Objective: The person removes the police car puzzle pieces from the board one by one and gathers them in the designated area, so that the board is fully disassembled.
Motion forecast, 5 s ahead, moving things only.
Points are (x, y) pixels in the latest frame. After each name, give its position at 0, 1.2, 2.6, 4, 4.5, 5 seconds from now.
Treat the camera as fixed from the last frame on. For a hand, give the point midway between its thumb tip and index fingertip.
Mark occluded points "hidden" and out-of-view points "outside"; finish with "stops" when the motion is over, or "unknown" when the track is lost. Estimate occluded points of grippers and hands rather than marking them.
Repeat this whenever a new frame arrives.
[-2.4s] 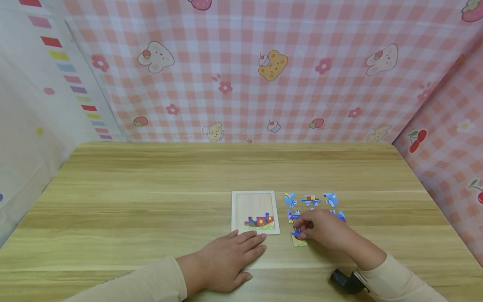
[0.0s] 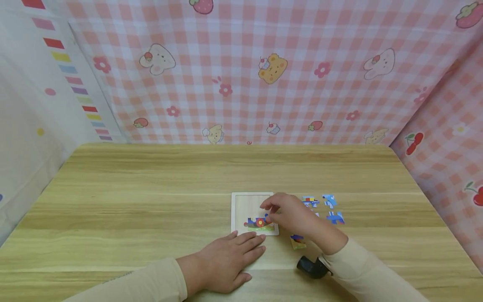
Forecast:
blue and red edge puzzle piece: (254, 224) (253, 223) (254, 225) (293, 220) (307, 225) (317, 235)
right hand: (262, 211) (251, 220) (252, 216) (289, 212) (302, 218) (309, 226)

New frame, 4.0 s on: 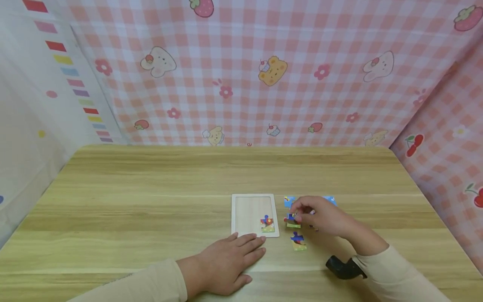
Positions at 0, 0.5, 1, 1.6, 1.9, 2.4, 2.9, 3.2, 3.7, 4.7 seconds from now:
blue and red edge puzzle piece: (294, 221) (307, 227) (317, 236) (319, 241) stops
right hand: (289, 213) (303, 220) (309, 228) (312, 234) (312, 236) (312, 235) (312, 236) (311, 236) (311, 236) (284, 217)

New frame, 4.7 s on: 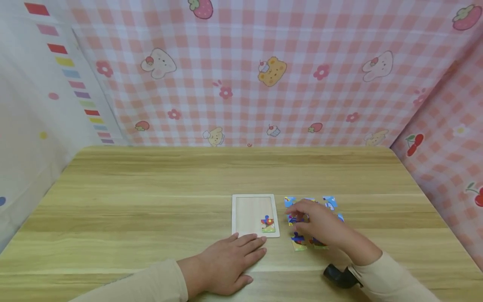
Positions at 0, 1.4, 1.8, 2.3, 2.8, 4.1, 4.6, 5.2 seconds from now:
red and green corner puzzle piece: (267, 224) (268, 224) (267, 224) (267, 224) (267, 223) (287, 218) (312, 214) (331, 220)
right hand: (285, 217) (264, 219) (265, 220) (265, 219) (267, 218) (284, 210) (309, 207) (326, 211)

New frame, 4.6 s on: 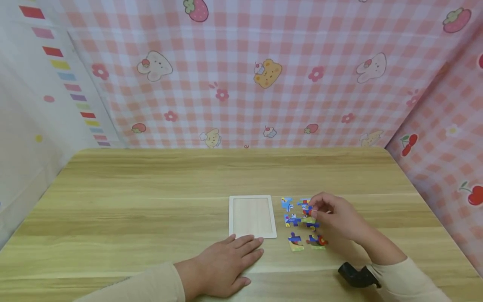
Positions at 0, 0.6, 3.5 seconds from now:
red and green corner puzzle piece: (308, 214) (327, 220) hidden
right hand: (305, 208) (322, 211) unknown

